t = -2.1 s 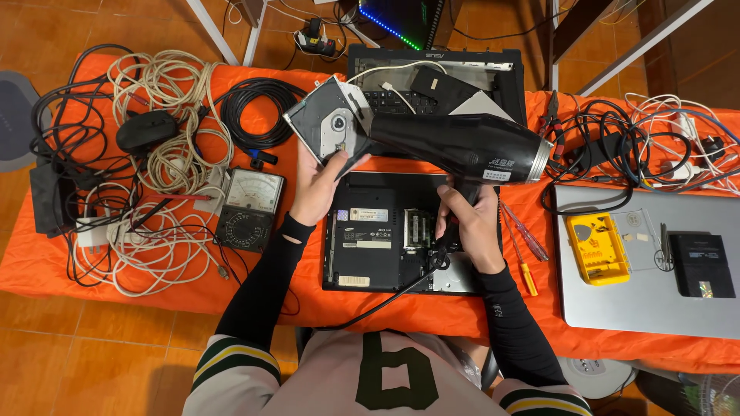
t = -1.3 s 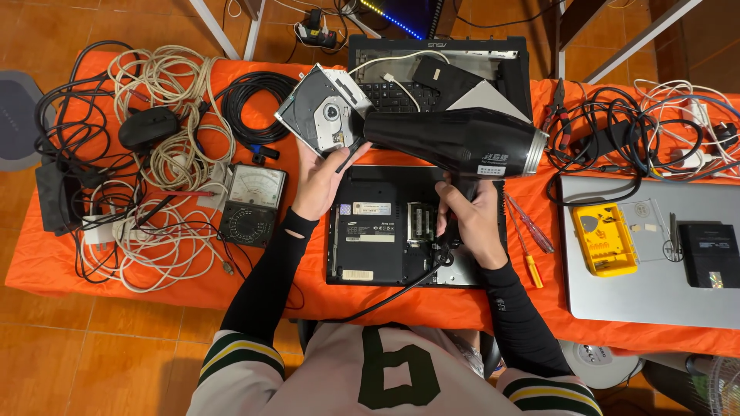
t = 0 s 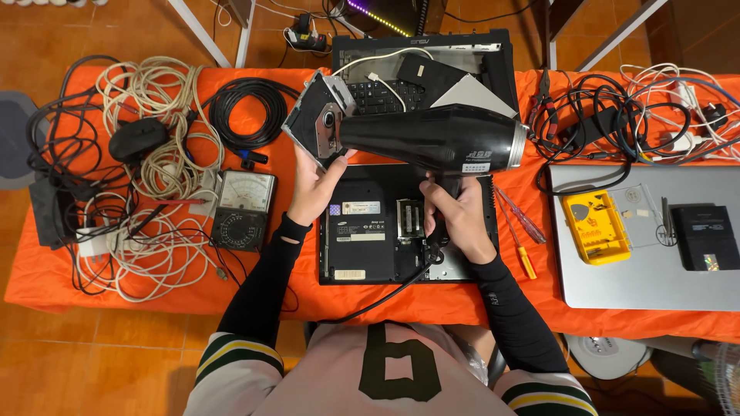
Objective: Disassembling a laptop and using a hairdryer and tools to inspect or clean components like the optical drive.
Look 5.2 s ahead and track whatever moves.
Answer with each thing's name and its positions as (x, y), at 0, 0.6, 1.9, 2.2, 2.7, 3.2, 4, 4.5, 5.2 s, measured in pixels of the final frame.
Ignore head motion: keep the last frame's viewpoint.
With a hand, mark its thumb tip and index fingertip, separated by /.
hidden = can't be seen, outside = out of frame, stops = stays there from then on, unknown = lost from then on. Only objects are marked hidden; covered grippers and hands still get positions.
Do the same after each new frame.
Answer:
black hair dryer: (439, 136) (443, 137) (442, 137) (443, 136) (452, 135) stops
laptop optical drive: (320, 120) (324, 122) (328, 125) (330, 126) (332, 126) (335, 127) stops
left hand: (344, 159)/(316, 117) (345, 160)/(317, 117) (313, 150)/(313, 132) (316, 149)/(318, 128) (316, 152)/(313, 126) (320, 152)/(319, 127) (324, 155)/(324, 128) (329, 156)/(328, 125) (330, 158)/(330, 129)

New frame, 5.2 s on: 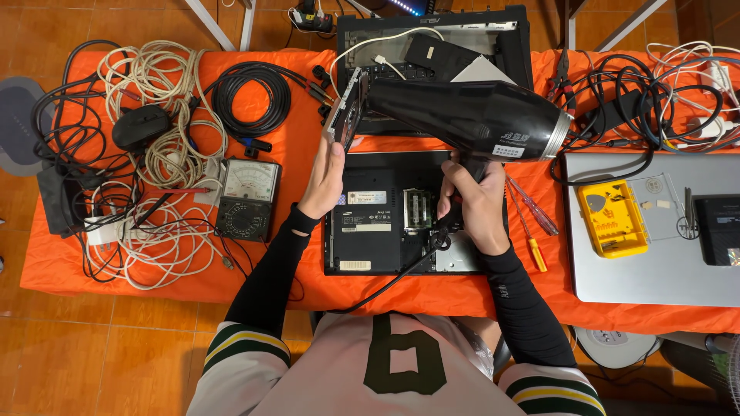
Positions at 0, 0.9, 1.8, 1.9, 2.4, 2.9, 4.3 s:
laptop optical drive: (347, 112) (347, 112) (341, 116) (338, 116) (332, 114) (325, 111) (313, 108)
left hand: (337, 144)/(336, 113) (336, 144)/(334, 111) (320, 143)/(335, 132) (317, 142)/(338, 137) (304, 140)/(338, 117) (303, 140)/(330, 117) (299, 140)/(309, 125)

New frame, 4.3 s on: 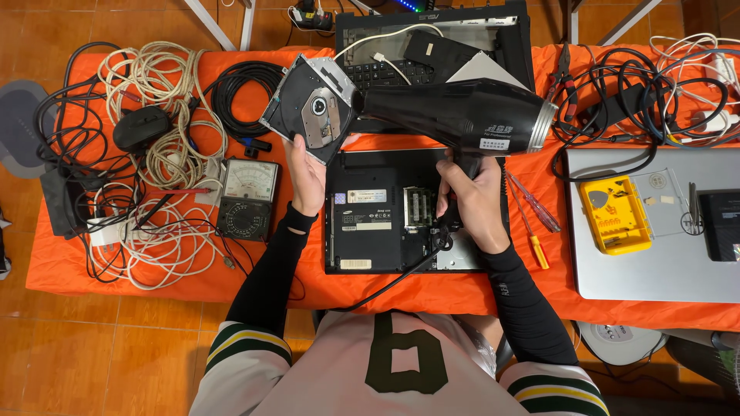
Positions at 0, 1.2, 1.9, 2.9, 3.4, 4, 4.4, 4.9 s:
black hair dryer: (462, 113) (459, 113) (456, 117) (452, 122) (456, 126) (443, 125) (426, 133) (422, 136)
laptop optical drive: (311, 109) (314, 110) (315, 109) (325, 109) (330, 110) (323, 106) stops
left hand: (297, 141)/(307, 125) (294, 151)/(313, 142) (294, 141)/(324, 114) (308, 139)/(324, 155) (316, 142)/(334, 143) (313, 141)/(333, 142) (306, 143)/(322, 154) (311, 142)/(325, 156)
right hand: (443, 165)/(445, 157) (442, 164)/(444, 158) (439, 169)/(442, 163) (435, 175)/(437, 169) (439, 179)/(440, 173) (432, 178)/(433, 170) (421, 183)/(421, 175) (419, 185)/(417, 177)

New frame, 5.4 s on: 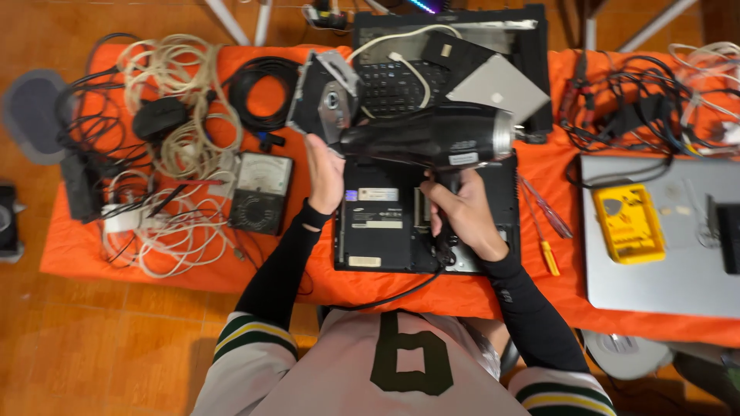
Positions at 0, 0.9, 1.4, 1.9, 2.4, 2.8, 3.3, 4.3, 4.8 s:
black hair dryer: (434, 136) (460, 126) (466, 120) (475, 111) (480, 114) stops
laptop optical drive: (324, 99) (350, 111) (349, 111) (354, 109) (352, 111) (349, 109) stops
left hand: (314, 139)/(329, 154) (340, 144)/(353, 123) (335, 146)/(356, 126) (337, 143)/(351, 123) (335, 141)/(354, 137) (330, 143)/(344, 157) (333, 140)/(348, 154) (332, 139)/(361, 136) (327, 140)/(345, 151)
right hand: (428, 186)/(427, 179) (444, 176)/(442, 172) (447, 172)/(446, 167) (453, 162)/(453, 155) (456, 163)/(458, 157) stops

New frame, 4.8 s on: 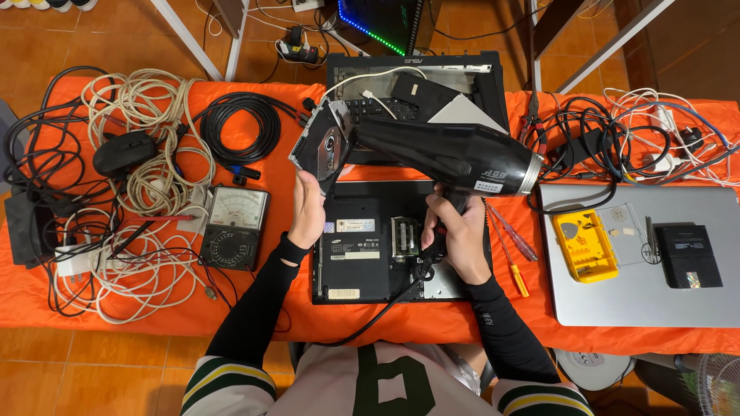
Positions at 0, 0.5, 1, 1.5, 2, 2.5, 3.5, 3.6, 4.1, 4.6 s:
laptop optical drive: (323, 144) (325, 143) (327, 144) (326, 144) (326, 144) (327, 143) (336, 147) stops
left hand: (304, 173)/(322, 184) (306, 173)/(326, 178) (308, 173)/(332, 172) (308, 172)/(329, 182) (309, 172)/(328, 178) (309, 172)/(321, 184) (316, 176)/(324, 194) (317, 177)/(324, 194) (320, 178)/(325, 192) (321, 176)/(328, 183)

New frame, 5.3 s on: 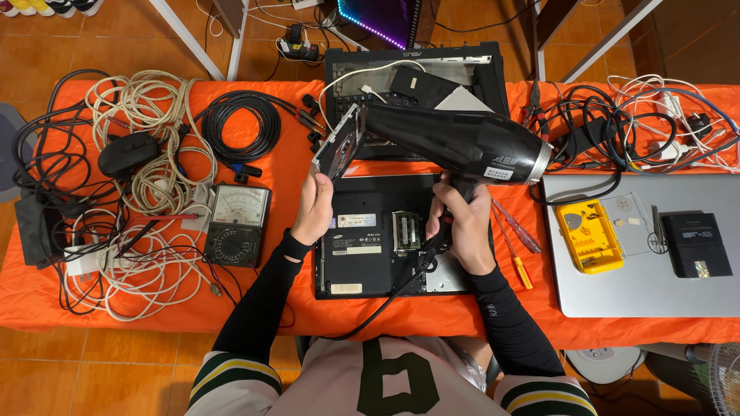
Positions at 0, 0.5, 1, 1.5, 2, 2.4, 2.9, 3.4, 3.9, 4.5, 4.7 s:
left hand: (323, 173)/(328, 181) (321, 173)/(330, 179) (321, 176)/(325, 194) (323, 175)/(341, 183) (321, 175)/(326, 192) (321, 175)/(326, 192) (317, 176)/(322, 192) (320, 176)/(329, 191) (322, 175)/(346, 174) (316, 177)/(325, 186) (314, 176)/(327, 178)

